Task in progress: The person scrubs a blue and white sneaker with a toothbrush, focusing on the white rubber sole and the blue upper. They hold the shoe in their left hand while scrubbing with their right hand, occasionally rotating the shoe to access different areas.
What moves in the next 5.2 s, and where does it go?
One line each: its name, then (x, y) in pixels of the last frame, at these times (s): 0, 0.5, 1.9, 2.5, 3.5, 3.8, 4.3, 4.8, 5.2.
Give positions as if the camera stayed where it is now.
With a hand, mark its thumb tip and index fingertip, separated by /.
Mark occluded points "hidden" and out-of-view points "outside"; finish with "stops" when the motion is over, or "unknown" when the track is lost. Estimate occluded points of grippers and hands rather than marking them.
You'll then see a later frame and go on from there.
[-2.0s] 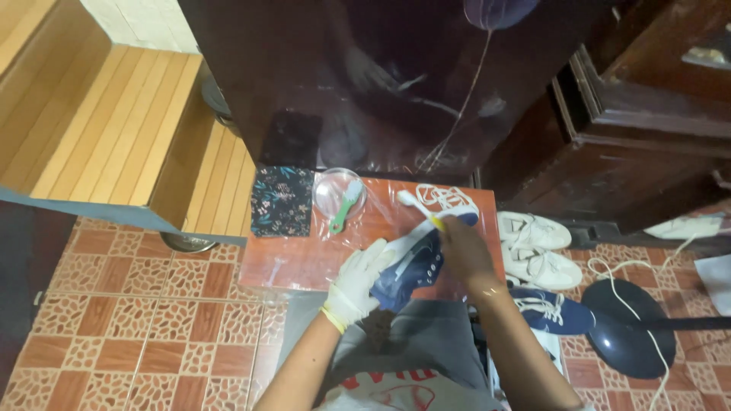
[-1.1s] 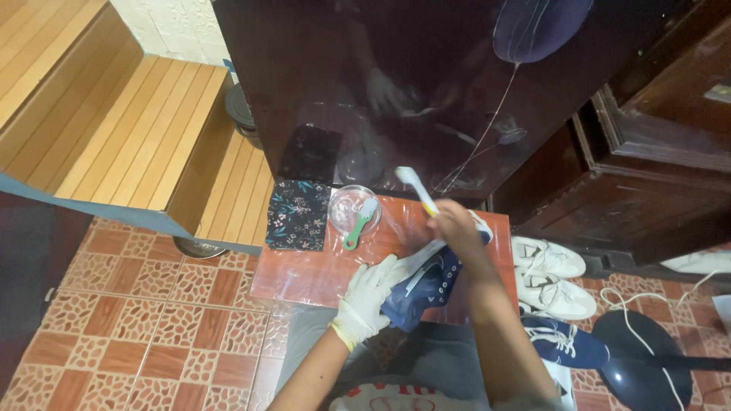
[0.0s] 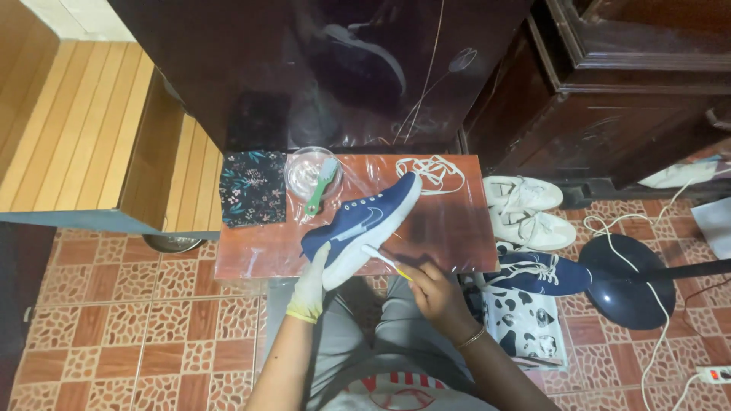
blue and white laceless sneaker: (363, 228) (365, 231) (368, 231) (370, 234) (380, 237) (375, 237) stops
white and yellow toothbrush: (397, 269) (391, 256) (418, 238) (423, 231) (437, 221) (425, 230) (430, 232) (420, 239) (421, 236)
left hand: (333, 239)/(322, 242) (336, 242)/(325, 243) (341, 247)/(328, 242) (345, 251)/(333, 245) (359, 265)/(344, 257) (353, 259)/(340, 255) (345, 260)/(343, 254) stops
right hand: (410, 281)/(398, 264) (410, 274)/(399, 260) (432, 257)/(431, 250) (434, 249)/(430, 239) (444, 237)/(439, 226) (431, 244)/(429, 234) (440, 250)/(429, 230) (434, 252)/(418, 227) (433, 249)/(419, 233)

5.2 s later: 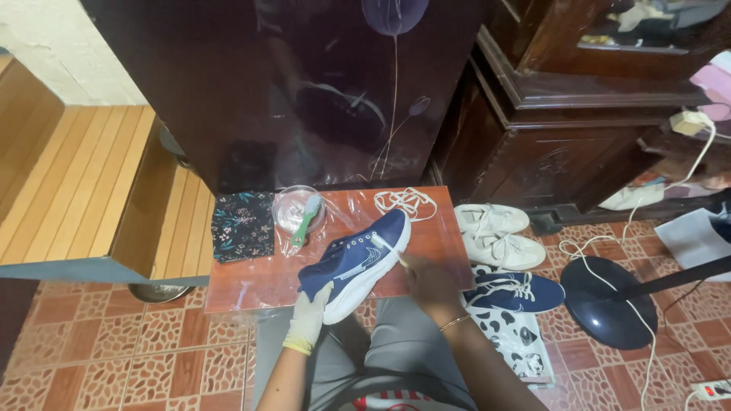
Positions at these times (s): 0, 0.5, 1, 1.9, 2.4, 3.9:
white and yellow toothbrush: (399, 257) (388, 259) (381, 273) (378, 262) (360, 223) (406, 255)
right hand: (410, 267)/(397, 254) (402, 275)/(391, 263) (400, 291)/(388, 276) (395, 279)/(384, 265) (373, 232)/(364, 221) (406, 266)/(402, 249)

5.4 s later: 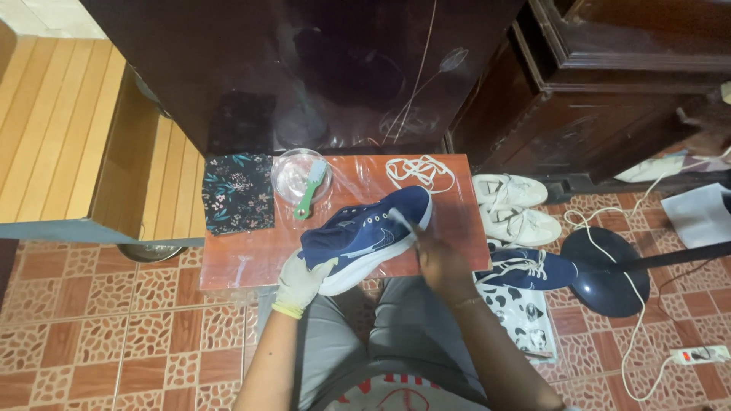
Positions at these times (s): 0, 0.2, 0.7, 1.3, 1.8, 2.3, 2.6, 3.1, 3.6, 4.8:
blue and white laceless sneaker: (367, 236) (365, 234) (362, 234) (360, 232) (350, 236) (352, 235) (359, 230) stops
white and yellow toothbrush: (412, 231) (376, 247) (385, 249) (389, 204) (315, 181) (360, 188) (397, 241) (370, 261) (390, 246) (361, 268)
left hand: (335, 261)/(320, 253) (332, 260)/(319, 254) (329, 256)/(317, 254) (326, 255)/(315, 251) stops
right hand: (409, 251)/(404, 241) (392, 266)/(379, 242) (386, 268)/(370, 242) (394, 216)/(387, 196) (328, 187)/(324, 178) (373, 203)/(367, 200) (406, 263)/(401, 243) (389, 283)/(378, 260) (394, 272)/(388, 251) (376, 290)/(364, 271)

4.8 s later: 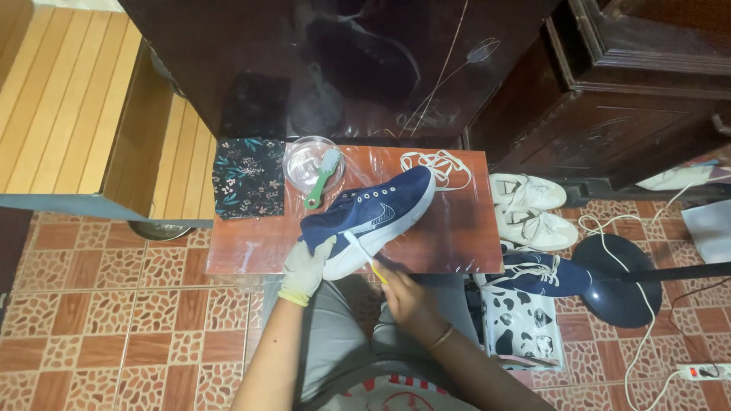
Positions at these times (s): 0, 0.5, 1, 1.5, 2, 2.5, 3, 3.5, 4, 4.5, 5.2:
white and yellow toothbrush: (371, 261) (375, 248) (369, 258) (394, 242) (407, 222) (382, 237) (381, 240) (406, 226) (416, 223) (395, 246) (328, 175)
right hand: (385, 284)/(375, 264) (382, 270)/(372, 251) (382, 276)/(372, 257) (401, 263)/(398, 243) (416, 246)/(406, 226) (391, 260)/(384, 242) (393, 263)/(385, 242) (413, 251)/(407, 230) (423, 251)/(416, 230) (403, 269)/(393, 245) (348, 184)/(341, 175)

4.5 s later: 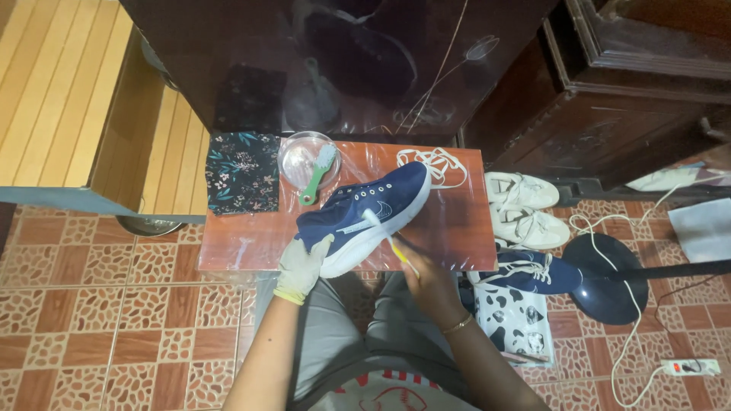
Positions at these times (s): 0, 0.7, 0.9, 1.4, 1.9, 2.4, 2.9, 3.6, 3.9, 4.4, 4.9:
white and yellow toothbrush: (392, 242) (324, 170) (327, 169) (344, 165) (413, 229) (369, 253) (384, 237) (388, 240) (386, 250) (397, 223) (390, 229)
left hand: (331, 240)/(320, 236) (332, 239)/(321, 234) (330, 239)/(320, 232) (329, 239)/(320, 230) (345, 238)/(325, 220) (347, 214)/(335, 216) (337, 220)/(331, 222) (337, 217)/(332, 218) stops
right hand: (400, 265)/(389, 241) (345, 179)/(337, 171) (339, 174)/(334, 170) (356, 170)/(358, 166) (417, 248)/(418, 227) (393, 275)/(380, 259) (397, 260)/(394, 250) (402, 259)/(401, 254) (405, 269)/(402, 265) (402, 251)/(399, 242) (399, 254)/(397, 244)

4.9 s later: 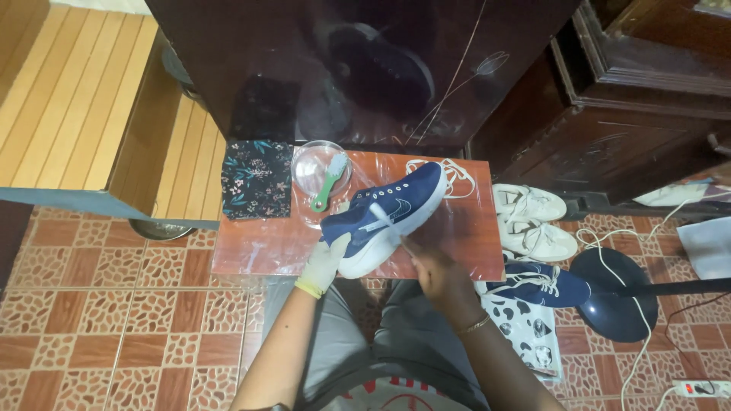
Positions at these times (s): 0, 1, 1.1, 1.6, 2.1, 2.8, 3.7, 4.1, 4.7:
white and yellow toothbrush: (400, 235) (410, 225) (414, 220) (418, 219) (399, 229) (417, 215) (401, 229) (391, 260) (391, 249)
right hand: (408, 260)/(406, 250) (422, 248)/(412, 231) (428, 243)/(418, 226) (432, 241)/(422, 224) (417, 254)/(407, 234) (421, 241)/(420, 230) (412, 256)/(405, 236) (408, 278)/(402, 267) (408, 271)/(401, 257)

